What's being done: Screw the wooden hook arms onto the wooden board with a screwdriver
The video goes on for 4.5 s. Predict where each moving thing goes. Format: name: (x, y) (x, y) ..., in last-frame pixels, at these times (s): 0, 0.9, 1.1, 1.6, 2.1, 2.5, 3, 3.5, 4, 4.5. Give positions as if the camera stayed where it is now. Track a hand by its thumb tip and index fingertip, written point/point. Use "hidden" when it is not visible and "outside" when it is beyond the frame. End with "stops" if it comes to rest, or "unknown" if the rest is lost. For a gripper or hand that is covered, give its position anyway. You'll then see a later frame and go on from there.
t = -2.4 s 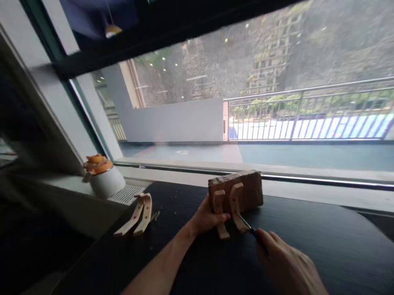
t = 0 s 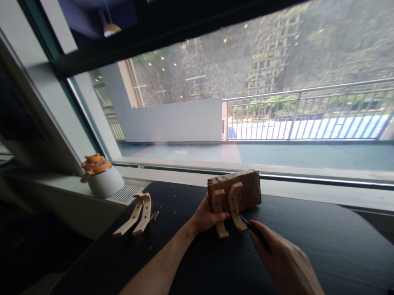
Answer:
black-handled screwdriver: (253, 229) (254, 228) (253, 228) (247, 283) (249, 294) (248, 286) (247, 291) (249, 287) (249, 292) (250, 291)
brown wooden board with two hook arms: (235, 193) (235, 192) (235, 192) (231, 216) (230, 217) (229, 216) (229, 215) (228, 217) (229, 216) hidden
left hand: (231, 218)/(222, 195) (230, 219)/(222, 196) (230, 218)/(222, 196) (217, 246)/(211, 216) (215, 249)/(210, 219) unknown
right hand: (258, 232)/(251, 222) (257, 232)/(252, 223) (258, 234)/(253, 223) (253, 293)/(247, 274) outside/(247, 287) outside/(247, 276) outside/(245, 282) outside/(248, 279) outside/(248, 284) outside/(250, 285)

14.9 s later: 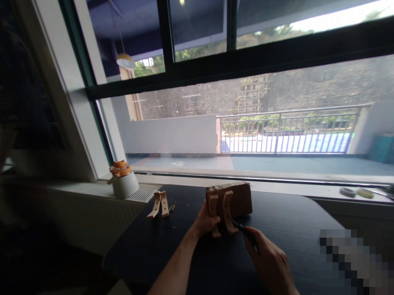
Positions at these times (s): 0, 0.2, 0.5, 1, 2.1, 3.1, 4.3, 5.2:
left hand: (219, 220)/(216, 203) (219, 220)/(216, 203) (220, 220)/(216, 203) (220, 220)/(216, 203) (225, 212)/(215, 200) stops

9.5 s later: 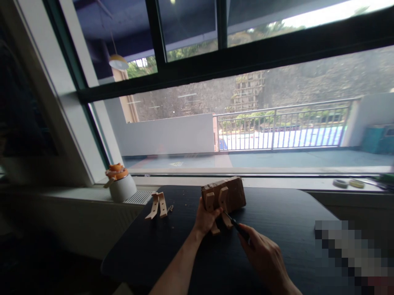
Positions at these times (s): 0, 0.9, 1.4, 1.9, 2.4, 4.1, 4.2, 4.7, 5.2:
black-handled screwdriver: (240, 229) (240, 230) (241, 228) (240, 231) (243, 225) (233, 221) stops
right hand: (243, 234)/(240, 227) (244, 234)/(240, 229) (243, 232)/(244, 230) (244, 235)/(240, 228) (244, 228)/(243, 227) (247, 229)/(238, 234) (245, 227)/(238, 233) (237, 217)/(238, 230) (250, 230)/(234, 221)

